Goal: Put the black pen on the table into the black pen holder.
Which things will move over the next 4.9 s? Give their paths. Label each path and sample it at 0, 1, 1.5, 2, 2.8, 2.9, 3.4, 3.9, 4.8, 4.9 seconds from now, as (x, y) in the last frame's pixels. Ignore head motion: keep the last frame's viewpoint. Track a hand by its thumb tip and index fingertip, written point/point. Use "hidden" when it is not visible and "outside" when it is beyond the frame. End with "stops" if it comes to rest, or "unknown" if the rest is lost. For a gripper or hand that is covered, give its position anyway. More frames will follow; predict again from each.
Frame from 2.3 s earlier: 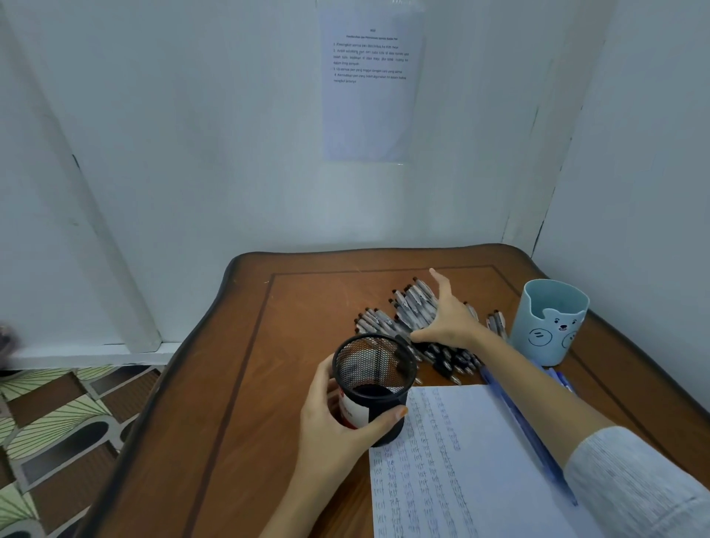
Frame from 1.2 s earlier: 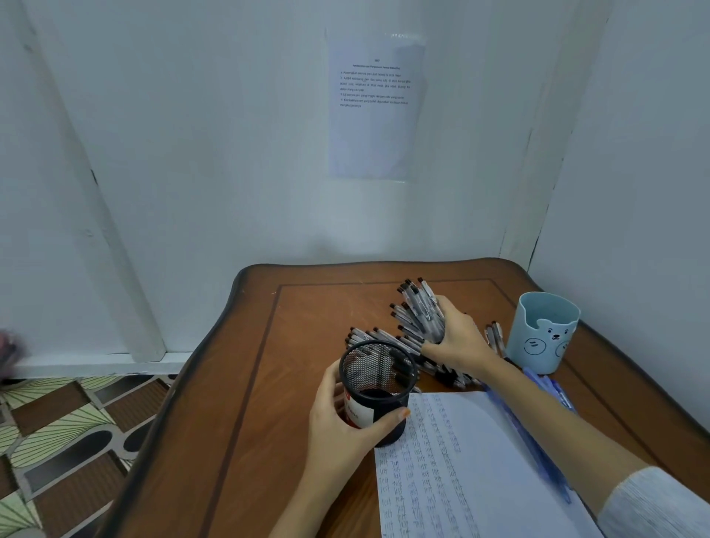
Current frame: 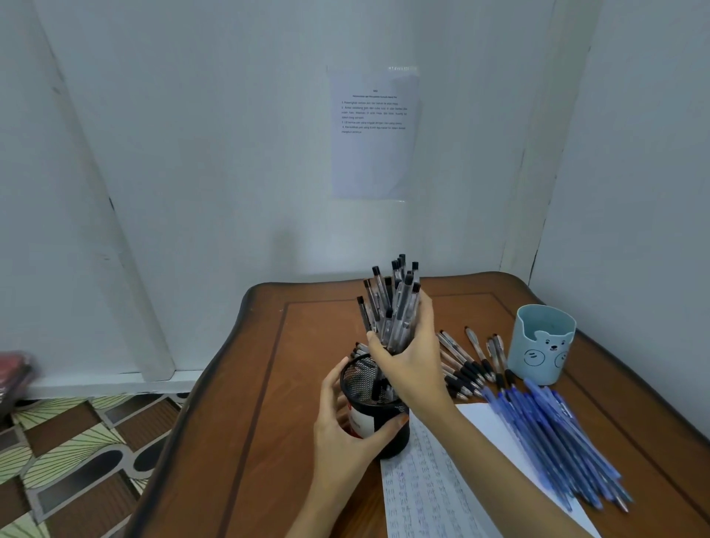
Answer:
black mesh pen holder: (375, 406) (379, 412) (380, 417) (379, 420) (394, 425) (387, 419) (351, 393) (335, 375) (340, 382) (342, 384)
bunch of black pens: (392, 322) (383, 348) (381, 365) (373, 374) (397, 368) (399, 359) (356, 342) (336, 330) (340, 335) (342, 336)
bunch of black pens: (393, 356) (393, 356) (393, 356) (393, 356) (393, 356) (393, 356) (393, 356) (400, 367) (407, 345) (410, 333)
left hand: (407, 423)/(357, 359) (409, 424)/(358, 358) (409, 423)/(355, 361) (401, 427)/(355, 377) (429, 436)/(373, 365) (425, 430)/(366, 361) (385, 396)/(326, 340) (363, 373)/(305, 332) (371, 376)/(310, 338) (375, 378)/(312, 338)
right hand: (368, 335)/(400, 286) (359, 316)/(379, 299) (385, 323)/(382, 287) (338, 412)/(368, 294) (371, 342)/(383, 293) (380, 330)/(387, 289) (426, 309)/(419, 296) (372, 382)/(400, 325) (397, 357)/(394, 328) (400, 343)/(395, 310)

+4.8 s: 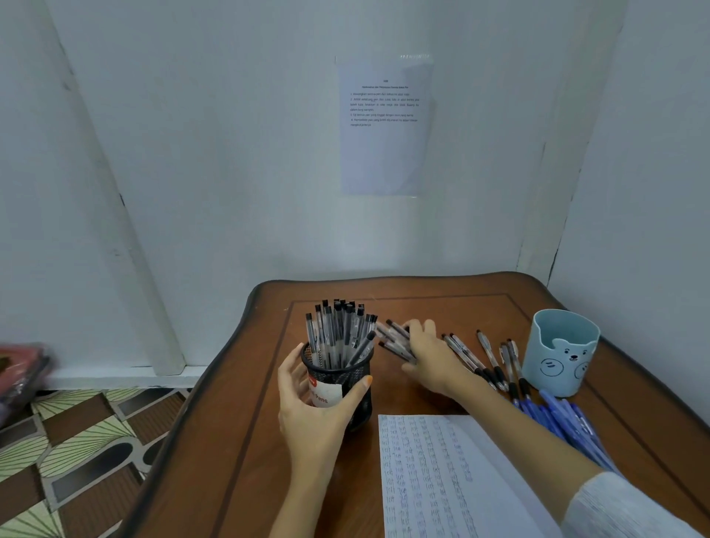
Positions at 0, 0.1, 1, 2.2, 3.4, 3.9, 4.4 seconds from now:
black mesh pen holder: (338, 389) (341, 391) (402, 419) (404, 428) (418, 428) (413, 432) (428, 426)
bunch of black pens: (339, 339) (342, 340) (390, 355) (392, 363) (408, 363) hidden hidden
bunch of black pens: (413, 349) (416, 338) (447, 295) (442, 322) (467, 334) (465, 356) (483, 351)
left hand: (372, 384)/(308, 342) (375, 386)/(311, 342) (445, 418)/(374, 357) (445, 428)/(378, 364) (458, 433)/(390, 365) (461, 435)/(389, 365) (468, 430)/(404, 359)
right hand: (402, 362)/(400, 331) (406, 347)/(402, 312) (411, 285)/(428, 267) (392, 311)/(447, 242) (422, 284)/(448, 277) (395, 385)/(485, 276) (412, 344)/(489, 259)

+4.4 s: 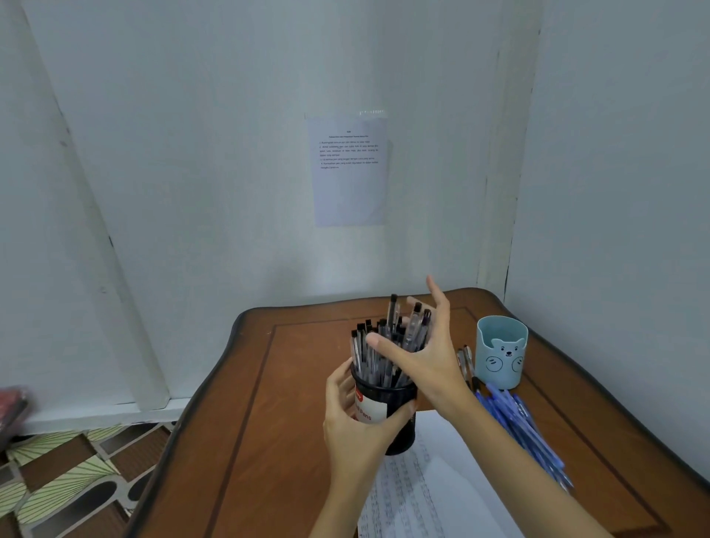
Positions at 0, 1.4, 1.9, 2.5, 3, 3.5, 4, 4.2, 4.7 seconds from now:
black mesh pen holder: (385, 410) (386, 412) (375, 396) (360, 386) (354, 388) (343, 388) (341, 388) (354, 393) (386, 408)
bunch of black pens: (466, 365) (466, 365) (466, 365) (433, 362) (421, 364) (412, 368) (409, 294) (395, 290) (388, 303)
left hand: (417, 411)/(364, 359) (423, 411)/(366, 360) (407, 395)/(349, 349) (387, 386)/(337, 345) (382, 389)/(333, 347) (370, 386)/(320, 347) (368, 387)/(316, 352) (381, 387)/(329, 352) (419, 406)/(363, 359)
right hand: (366, 343)/(423, 276) (356, 359)/(386, 293) (347, 336)/(358, 285) (411, 369)/(444, 339) (403, 367)/(419, 331) (401, 380)/(396, 340) (397, 283)/(405, 267) (382, 275)/(387, 265) (365, 303)/(411, 253)

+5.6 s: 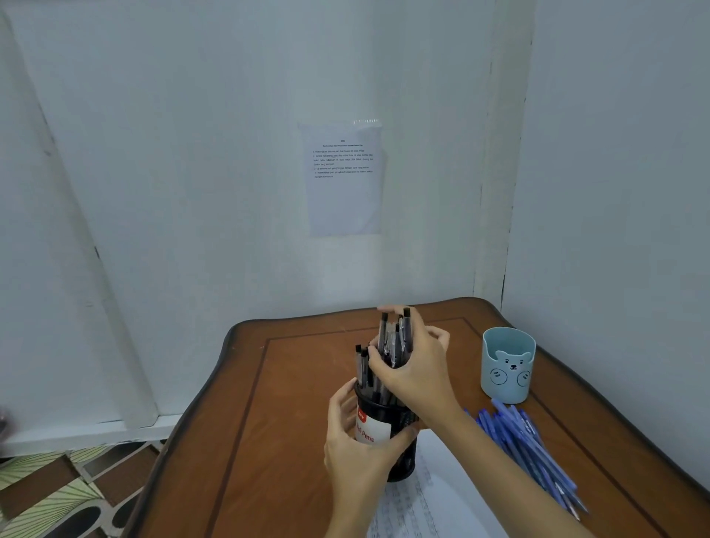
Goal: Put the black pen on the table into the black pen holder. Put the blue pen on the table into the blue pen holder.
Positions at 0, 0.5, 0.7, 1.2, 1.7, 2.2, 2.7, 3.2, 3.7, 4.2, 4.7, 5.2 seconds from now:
black mesh pen holder: (386, 435) (383, 431) (383, 420) (375, 421) (376, 427) (356, 411) (355, 395) (352, 422) stops
light blue bear pen holder: (508, 365) (508, 365) (508, 365) (508, 365) (508, 365) (508, 365) (508, 365) (508, 365) (508, 365) (508, 365) (508, 364) (500, 344)
left hand: (426, 433)/(365, 379) (419, 430)/(363, 376) (415, 416)/(361, 366) (406, 416)/(349, 368) (411, 427)/(354, 371) (389, 407)/(334, 357) (384, 393)/(330, 348) (377, 419)/(326, 377) (377, 429)/(321, 386) (470, 418)/(457, 397) (519, 378)/(478, 340) (521, 359)/(480, 318)
right hand: (371, 344)/(378, 312) (356, 379)/(391, 299) (356, 351)/(408, 276) (370, 318)/(387, 269) (341, 360)/(353, 326) (316, 361)/(325, 313) (319, 336)/(332, 309) (403, 402)/(395, 389) (405, 463)/(406, 438) (549, 430)/(535, 423) (547, 358)/(533, 350) (539, 349)/(520, 328)

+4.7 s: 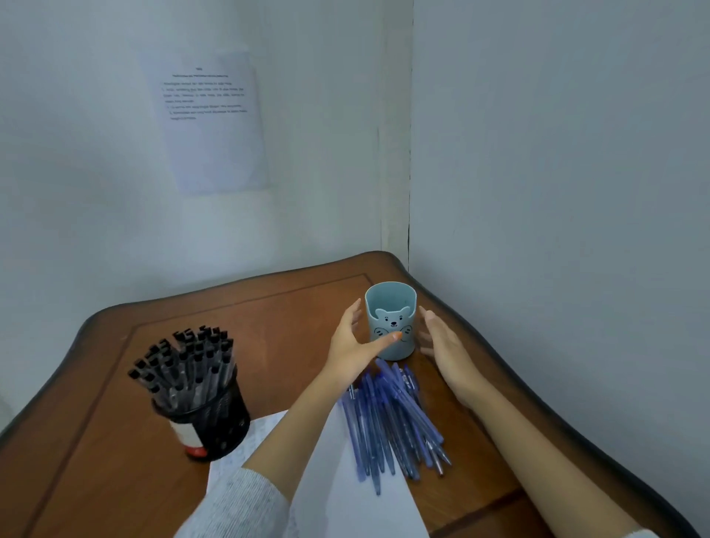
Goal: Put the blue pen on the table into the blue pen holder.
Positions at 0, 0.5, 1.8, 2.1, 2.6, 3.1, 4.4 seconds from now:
light blue bear pen holder: (390, 321) (372, 303) (299, 391) (307, 400) (346, 414) (341, 414) (321, 401)
bunch of blue pens: (392, 422) (392, 422) (415, 410) (431, 364) (378, 300) (347, 334) (321, 348)
left hand: (398, 335)/(363, 299) (392, 317)/(351, 277) (328, 405)/(276, 349) (336, 417)/(286, 349) (374, 434)/(324, 359) (375, 438)/(323, 362) (350, 407)/(296, 338)
right hand: (424, 311)/(416, 302) (412, 303)/(396, 282) (398, 407)/(421, 344) (400, 345)/(427, 299) (355, 278)/(402, 239) (311, 340)/(354, 289) (307, 335)/(344, 262)

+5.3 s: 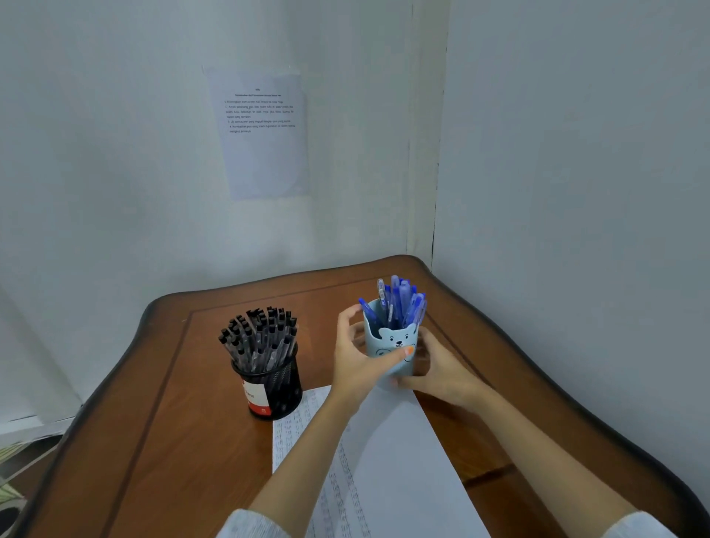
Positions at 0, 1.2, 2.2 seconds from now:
left hand: (412, 353)/(371, 306) (335, 414)/(329, 386) (325, 425)/(306, 390)
right hand: (387, 381)/(396, 328) (400, 397)/(398, 379) (381, 409)/(381, 376)

